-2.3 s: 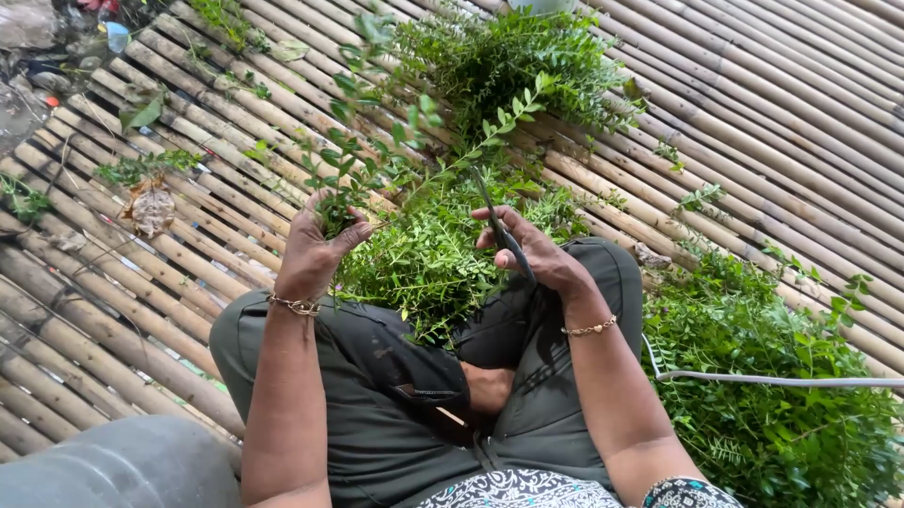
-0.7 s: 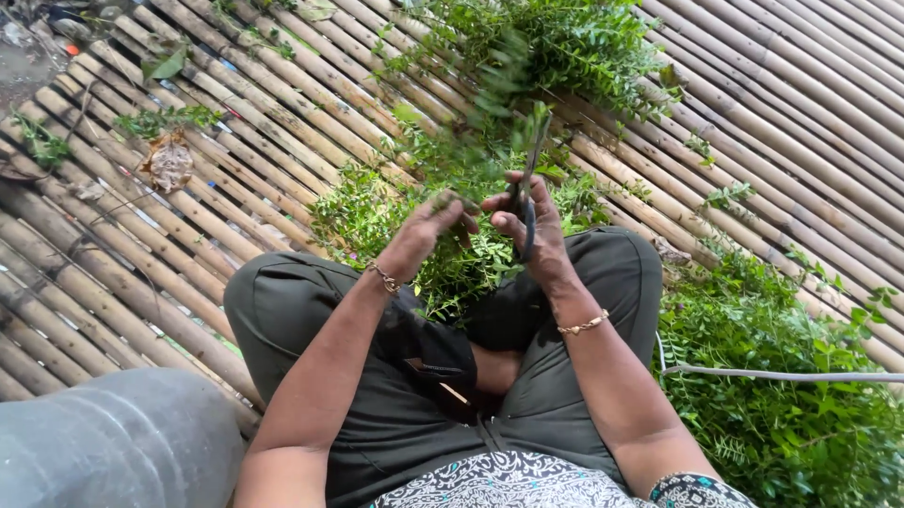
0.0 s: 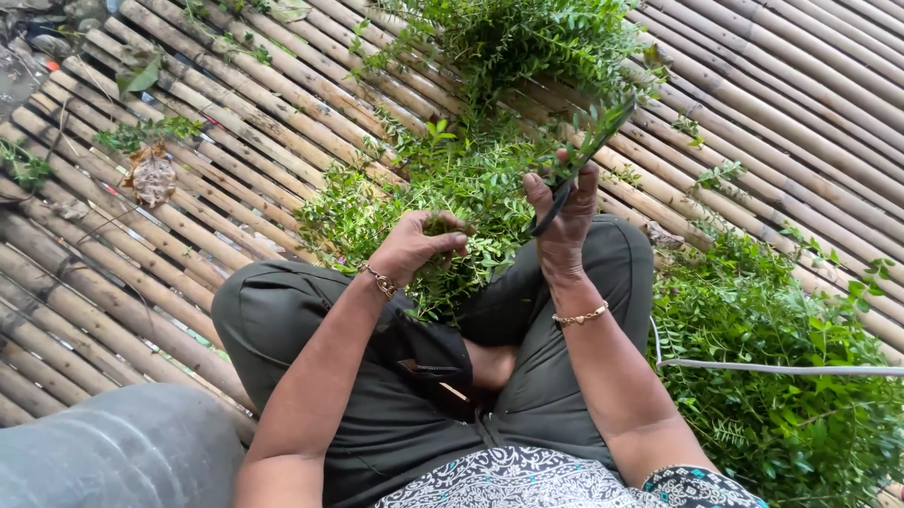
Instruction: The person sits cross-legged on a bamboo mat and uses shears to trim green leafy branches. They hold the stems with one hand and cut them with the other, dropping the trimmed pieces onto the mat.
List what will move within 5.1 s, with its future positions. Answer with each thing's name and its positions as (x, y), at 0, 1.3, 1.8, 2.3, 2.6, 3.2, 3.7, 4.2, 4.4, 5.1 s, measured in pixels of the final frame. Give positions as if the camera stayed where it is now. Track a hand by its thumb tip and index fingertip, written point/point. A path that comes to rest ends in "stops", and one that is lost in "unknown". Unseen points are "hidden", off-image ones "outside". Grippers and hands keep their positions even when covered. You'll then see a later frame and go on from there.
black-handled shears: (572, 172) (515, 187) (482, 218) (486, 212) (525, 171) (485, 198) (519, 174) (488, 236) (480, 235) (532, 181)
bunch of leafy sprigs: (487, 190) (409, 157) (420, 171) (402, 170) (392, 188) (455, 189) (433, 144) (461, 176) (433, 176) hidden
left hand: (467, 241)/(467, 229) (378, 199)/(376, 192) (424, 212)/(421, 207) (409, 193)/(418, 190) (381, 171)/(427, 167) (454, 254)/(468, 173) (414, 207)/(418, 197) (413, 221)/(419, 213) (393, 219)/(404, 211) (494, 197)/(464, 216)
right hand: (527, 175)/(562, 153) (503, 206)/(494, 173) (468, 248)/(461, 211) (476, 236)/(469, 208) (503, 205)/(506, 164) (453, 225)/(472, 182) (497, 192)/(505, 162) (464, 255)/(457, 221) (474, 277)/(461, 242) (557, 210)/(498, 183)

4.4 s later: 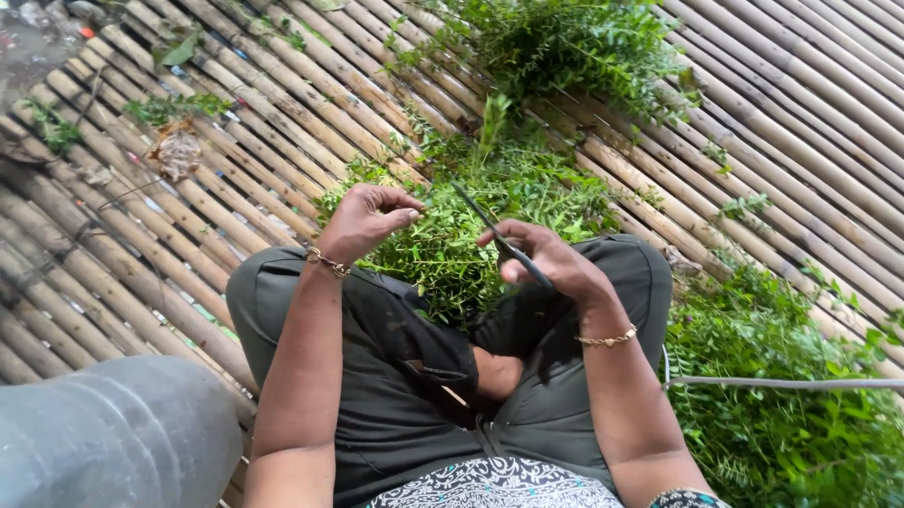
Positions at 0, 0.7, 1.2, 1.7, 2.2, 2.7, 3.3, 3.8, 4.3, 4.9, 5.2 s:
black-handled shears: (500, 240) (558, 191) (553, 208) (549, 220) (539, 196) (502, 249) (494, 256) (488, 241) (511, 239) (529, 230) (513, 249)
long leafy branch: outside outside outside outside (324, 51) (397, 142) (427, 153) (461, 154) (474, 147) (458, 171) (440, 170)
left hand: (415, 215)/(426, 209) (515, 204)/(482, 219) outside/(295, 15) outside (400, 167)/(389, 159) (411, 207)/(403, 192) (423, 215)/(418, 200) (429, 218)/(423, 206) (414, 211)/(413, 201) (406, 214)/(403, 202) (411, 218)/(403, 203)
right hand: (491, 282)/(479, 246) (581, 223)/(523, 190) unknown

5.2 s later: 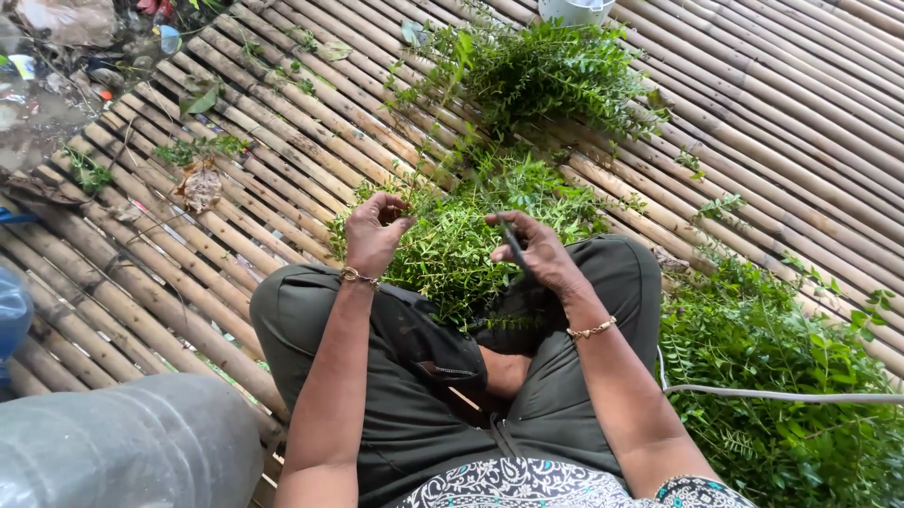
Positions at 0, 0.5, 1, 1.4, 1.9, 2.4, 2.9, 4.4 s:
black-handled shears: (510, 240) (474, 244) (494, 248) (522, 218) (520, 215) (526, 214) (498, 251) (555, 177)
long leafy branch: (441, 162) (436, 151) (454, 166) (469, 183) (472, 155) (465, 204) (432, 189) hidden
left hand: (415, 222)/(407, 208) (437, 222)/(426, 209) (425, 215)/(419, 204) (428, 229)/(430, 208) (424, 225)/(423, 204) (426, 238)/(431, 219) (418, 223)/(418, 214) (431, 88)/(428, 86)
right hand: (486, 257)/(487, 218) (463, 279)/(469, 239) (470, 266)/(473, 237) (507, 234)/(501, 203) (504, 237)/(499, 204) (511, 229)/(508, 203) (484, 270)/(473, 243) (543, 190)/(533, 167)

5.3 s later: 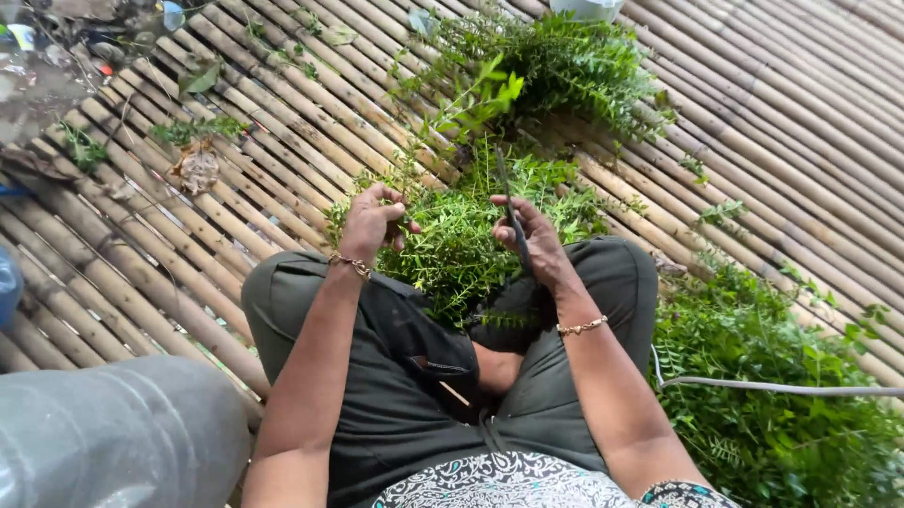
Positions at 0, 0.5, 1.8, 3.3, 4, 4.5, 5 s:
black-handled shears: (513, 217) (510, 226) (492, 237) (516, 229) (601, 169) (567, 165) (552, 169)
bright green leafy branch: (449, 134) (477, 146) (443, 123) (444, 202) hidden hidden hidden
thin leafy sprig: hidden hidden hidden hidden hidden (431, 61) (429, 15)
left hand: (403, 207)/(406, 201) (414, 215)/(417, 209) (437, 220)/(437, 214) (426, 216)/(430, 210) (433, 92)/(437, 88) (434, 76)/(421, 70) (411, 23)/(405, 24)
right hand: (492, 232)/(495, 196) (485, 239)/(489, 200) (468, 259)/(473, 232) (489, 242)/(493, 213) (594, 181)/(578, 156) (560, 181)/(541, 159) (536, 184)/(530, 161)

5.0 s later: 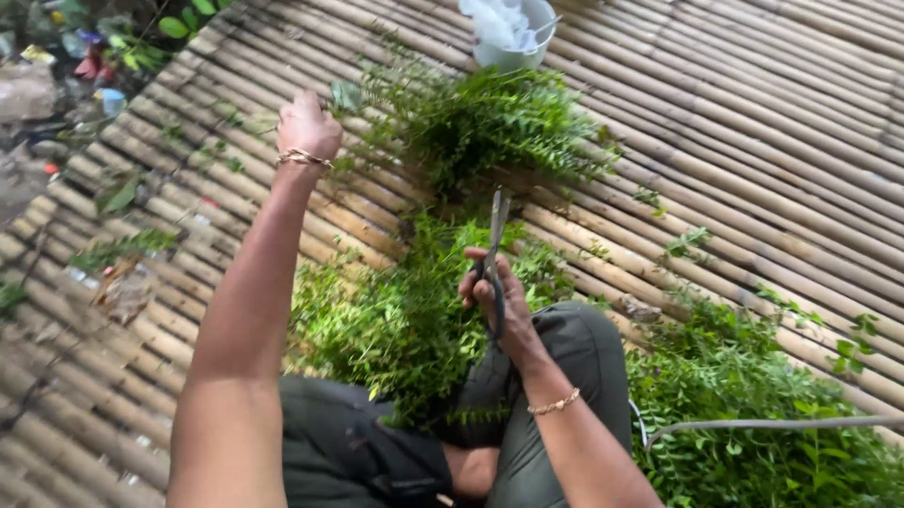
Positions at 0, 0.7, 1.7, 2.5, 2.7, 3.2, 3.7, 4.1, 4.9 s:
black-handled shears: (492, 261) (450, 328) (451, 324) (445, 327) (446, 331) (454, 325) (441, 376) (439, 373) (476, 302)
thin leafy sprig: (343, 102) (327, 268) (386, 267) (373, 266) (373, 266) (374, 341) (372, 351) (380, 365) hidden
left hand: (324, 114)/(320, 114) (308, 344)/(315, 337) (322, 369)/(333, 363) (314, 363)/(325, 356) (314, 364)/(326, 355) (320, 379)/(328, 371) (334, 369)/(342, 367) (356, 379)/(361, 379) (361, 129)/(354, 101)
right hand: (475, 285)/(469, 251) (440, 356)/(431, 314) (437, 348)/(431, 307) (431, 352)/(426, 315) (432, 354)/(424, 319) (439, 343)/(431, 317) (423, 415)/(410, 356) (432, 421)/(417, 378) (494, 314)/(448, 310)

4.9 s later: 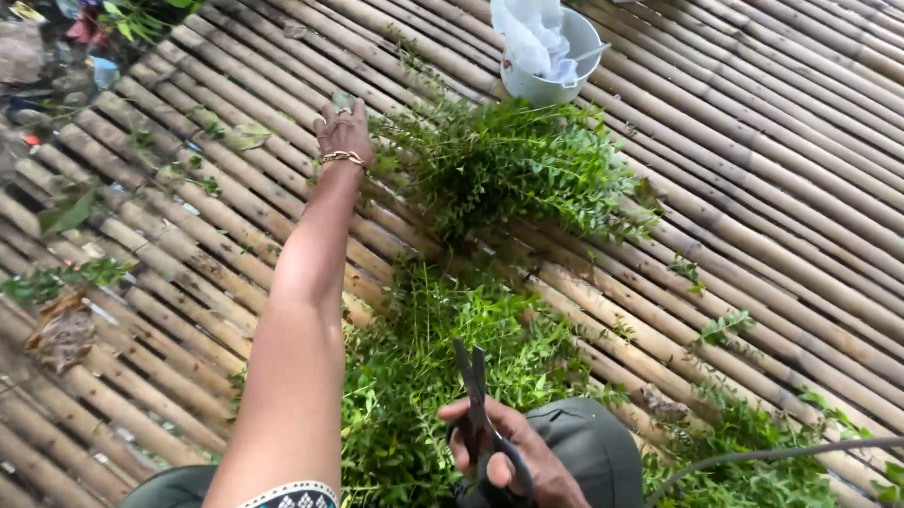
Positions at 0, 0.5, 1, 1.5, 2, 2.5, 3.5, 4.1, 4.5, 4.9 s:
black-handled shears: (479, 416) (470, 428) (469, 431) (456, 447) (454, 452) (446, 465) (459, 446) (454, 474) (404, 471) (456, 460)
forked leafy stem: (379, 127) (324, 57) (153, 257) (287, 319) (364, 368) (257, 370) (397, 386) (357, 425) (353, 418) (380, 456)
left hand: (363, 142)/(358, 109) (303, 109)/(300, 105) (200, 357)/(207, 350) (261, 435)/(264, 436) (266, 450)/(271, 454) (263, 455)/(272, 449) (328, 459)/(335, 458) (321, 450)/(325, 446) (354, 441)/(352, 443) (376, 452)/(374, 452)
right hand: (502, 452)/(443, 412) (477, 483)/(434, 415) (466, 480)/(440, 403) (447, 489)/(434, 414) (435, 502)/(428, 418) outside/(419, 436) (429, 486)/(428, 404) outside/(418, 428) outside/(398, 449) outside/(428, 424)

